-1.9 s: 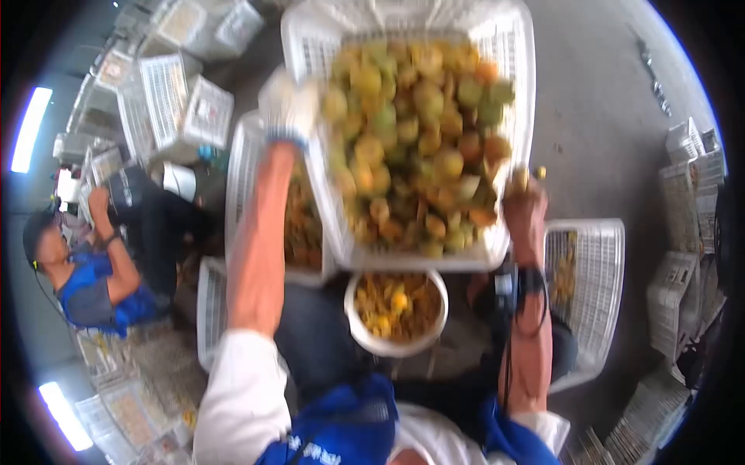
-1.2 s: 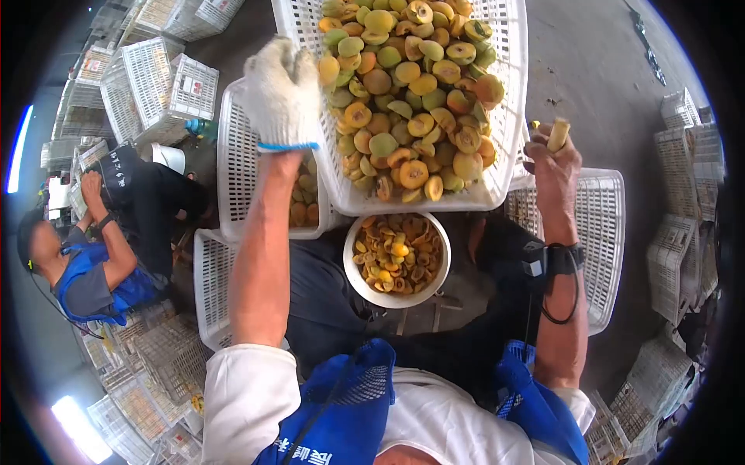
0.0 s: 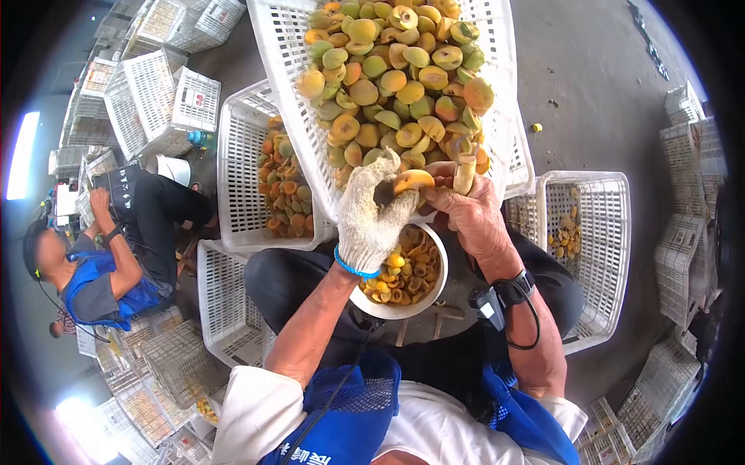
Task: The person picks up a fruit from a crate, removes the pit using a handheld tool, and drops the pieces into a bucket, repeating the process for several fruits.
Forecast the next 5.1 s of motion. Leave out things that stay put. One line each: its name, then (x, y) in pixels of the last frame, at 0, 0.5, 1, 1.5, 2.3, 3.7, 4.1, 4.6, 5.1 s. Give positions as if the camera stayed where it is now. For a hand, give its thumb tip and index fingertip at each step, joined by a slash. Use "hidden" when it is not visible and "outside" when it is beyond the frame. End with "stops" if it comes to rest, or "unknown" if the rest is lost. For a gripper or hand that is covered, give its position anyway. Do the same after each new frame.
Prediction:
wooden-handled pitting tool: (464, 172) (396, 155) (359, 179) (366, 188) (374, 199) (368, 213) (381, 205) (381, 216) (384, 233)
orange peach half: (413, 181) (352, 168) (315, 167) (336, 166) (350, 177) hidden (348, 185) (358, 193) (346, 188)
left hand: (408, 195)/(389, 163) (346, 163)/(372, 157) (305, 165)/(327, 154) (348, 174)/(339, 150) (333, 163)/(359, 164) (362, 194)/(357, 180) (343, 175)/(362, 169) (358, 189)/(373, 183) (346, 174)/(366, 171)
right hand: (433, 193)/(427, 176) (366, 174)/(379, 173) (362, 202)/(370, 185) (373, 209)/(380, 194) (396, 213)/(393, 202) (366, 244)/(357, 222) (389, 227)/(394, 212) (380, 235)/(385, 220) (386, 262)/(391, 251)

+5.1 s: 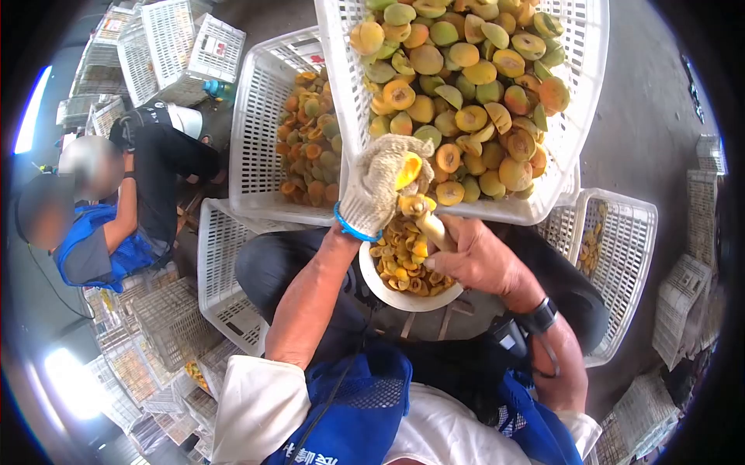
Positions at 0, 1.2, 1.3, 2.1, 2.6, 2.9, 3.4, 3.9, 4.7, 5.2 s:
wooden-handled pitting tool: (433, 228) (464, 218) (478, 206) (466, 156) (436, 178) (436, 183) (443, 185) stops
yellow-orange peach half: (398, 95) (406, 88) (407, 88) (434, 186) (383, 153) (395, 156) (423, 166) (421, 161) (425, 165) (431, 166)
left hand: (404, 151)/(425, 151) (404, 81)/(386, 65) (409, 92)/(387, 75) (438, 204)/(448, 162) (363, 122)/(398, 120) (384, 123)/(408, 118) (412, 145)/(435, 141) (399, 132)/(432, 134) (411, 150)/(427, 136) (420, 156)/(433, 146)
right hand: (432, 262)/(437, 248) (466, 242)/(473, 232) (469, 238)/(479, 227) (442, 189)/(445, 164) (428, 202)/(445, 198) (434, 210)/(448, 201) (445, 216)/(458, 201) (445, 215)/(460, 204) (448, 219)/(460, 203) (458, 210)/(460, 200)

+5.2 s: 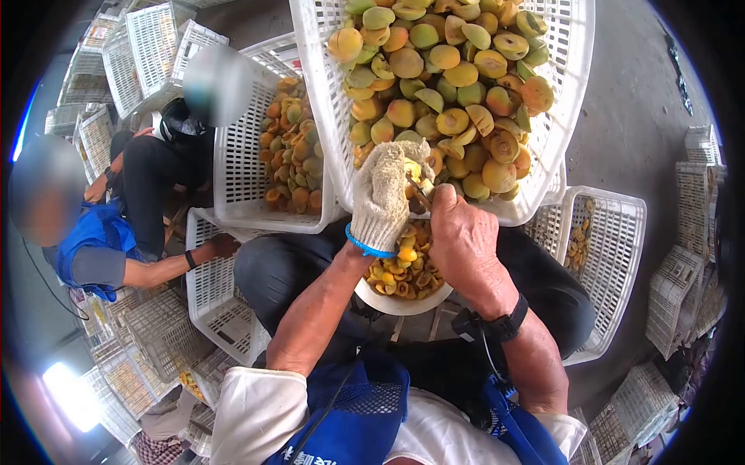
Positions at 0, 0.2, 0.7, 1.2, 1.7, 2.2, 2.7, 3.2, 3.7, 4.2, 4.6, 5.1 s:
wooden-handled pitting tool: (426, 189) (427, 205) (434, 213) (422, 226) (409, 252) (431, 277) (434, 278) (440, 260) (473, 187) (435, 146) (408, 147) (399, 181)
yellow-orange peach half: (412, 172) (411, 177) (407, 192) (403, 208) (399, 224) (330, 179) hidden hidden hidden hidden hidden hidden
orange peach half: (430, 162) (430, 162) (430, 162) (430, 162) (430, 162) (430, 162) (433, 162) (425, 159) (415, 156) (401, 160) (382, 162) (376, 167)
left hand: (399, 163)/(413, 152) (395, 160)/(415, 153) (420, 196)/(428, 175) (407, 197)/(417, 195) (398, 210)/(415, 210) (325, 162)/(331, 148) (434, 166)/(428, 144) (444, 175)/(434, 162) (402, 159)/(402, 142) (381, 156)/(375, 149) (349, 150)/(382, 144) (328, 139)/(374, 133)
right hand: (440, 215)/(442, 205) (435, 229)/(441, 216) (431, 244)/(428, 231) (420, 258)/(417, 226) (405, 288)/(407, 276) (442, 291)/(441, 282) (444, 298)/(444, 291) (455, 284)/(452, 274) (446, 210)/(454, 198) (413, 171)/(407, 162) (377, 170)/(388, 164) (408, 209)/(413, 197)

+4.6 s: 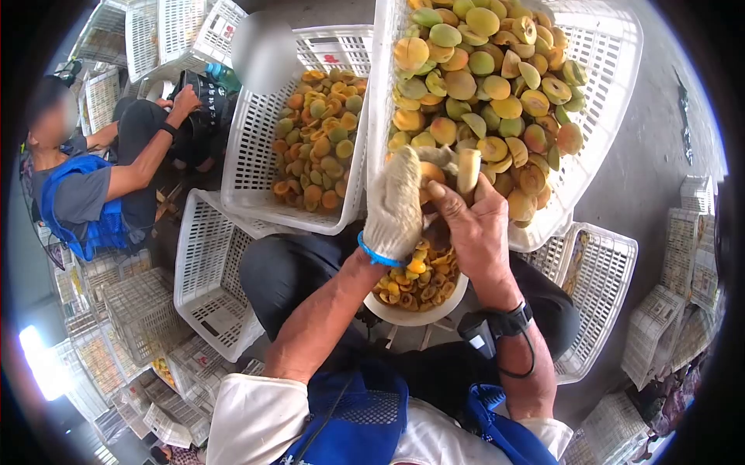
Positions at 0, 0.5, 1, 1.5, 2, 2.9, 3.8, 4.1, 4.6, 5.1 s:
wooden-handled pitting tool: (468, 170) (446, 199) (438, 216) (442, 230) (447, 256) (494, 237) (516, 189) (495, 177) (447, 168) (458, 160)
orange peach half: (430, 177) (422, 180) (426, 189) (412, 181) (395, 172) hidden hidden hidden hidden hidden
yellow peach: (411, 53) (411, 53) (411, 53) (411, 53) (411, 53) (445, 55) (470, 209) (424, 178) (404, 176) (347, 160)
left hand: (410, 160)/(435, 160) (389, 144)/(430, 148) (418, 159)/(435, 171) (436, 176)/(453, 180) (395, 150)/(404, 150) (439, 71)/(441, 54) (479, 242)/(492, 187) (438, 195)/(436, 150) (389, 149)/(412, 133) (306, 130)/(359, 131)
right hand: (438, 186)/(442, 181) (449, 226)/(459, 216) (446, 245)/(455, 232) (447, 254)/(454, 241) (462, 277)/(464, 266) (486, 262)/(498, 254) (499, 215)/(483, 184) (478, 202)/(465, 191) (440, 192)/(444, 188) (438, 183)/(452, 165)

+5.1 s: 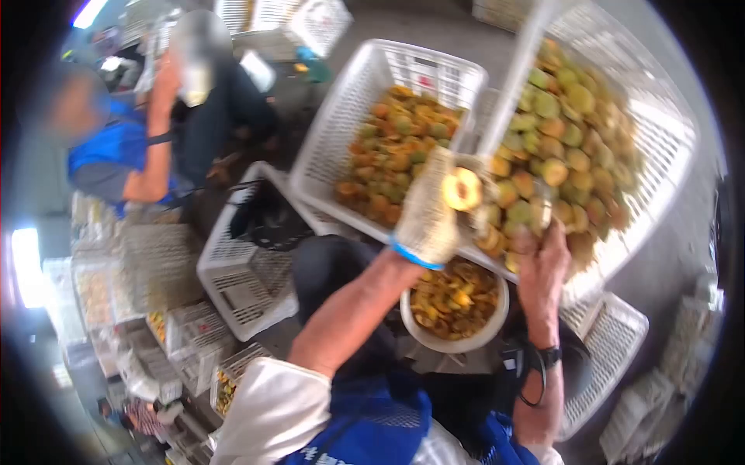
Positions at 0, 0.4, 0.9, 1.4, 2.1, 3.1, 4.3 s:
wooden-handled pitting tool: (542, 215) (509, 238) (502, 243) (519, 255) hidden (501, 264) (541, 262)
yellow peach: (461, 188) (486, 201) (498, 220) hidden hidden (509, 242) hidden
left hand: (434, 150)/(479, 167) (466, 164)/(497, 180) (496, 191)/(508, 203) (522, 221)/(521, 221) (504, 215)/(501, 217) (514, 234)/(520, 237) (513, 236)/(520, 220)
right hand: (524, 230)/(536, 218) (497, 258)/(510, 247) (501, 268)/(513, 254) (510, 279)/(516, 261) (504, 277)/(512, 249) (498, 303)/(495, 285) (531, 272)/(513, 270)

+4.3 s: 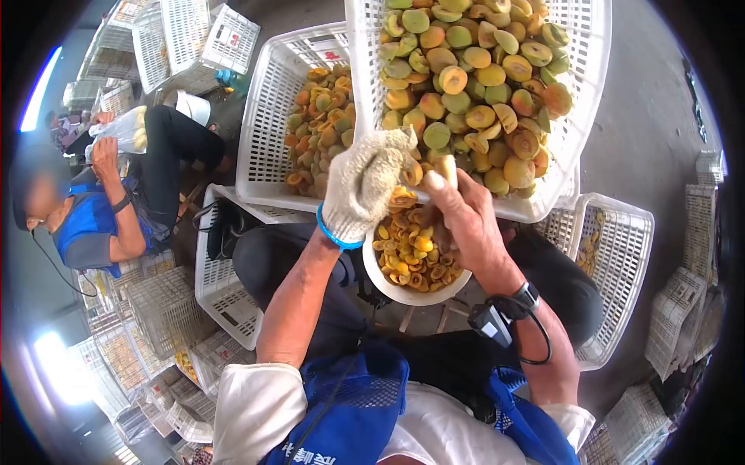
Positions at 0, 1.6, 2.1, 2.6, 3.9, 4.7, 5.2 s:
wooden-handled pitting tool: (446, 172) (483, 161) (456, 147) (435, 171) (426, 212) (464, 209) (549, 185)
orange peach half: (407, 172) (433, 161) (430, 156) (400, 147) (429, 179) (305, 130) hidden
left hand: (390, 155)/(401, 137) (427, 160)/(416, 141) (414, 148)/(434, 149) (368, 127)/(409, 122) (426, 162)/(434, 166) (316, 124)/(304, 112) (459, 157)/(444, 130)
right hand: (425, 185)/(424, 192) (456, 176)/(459, 157) (435, 164)/(441, 154) (436, 200)/(449, 189) (446, 232)/(449, 218) (464, 233)/(475, 225) (526, 197)/(536, 198)

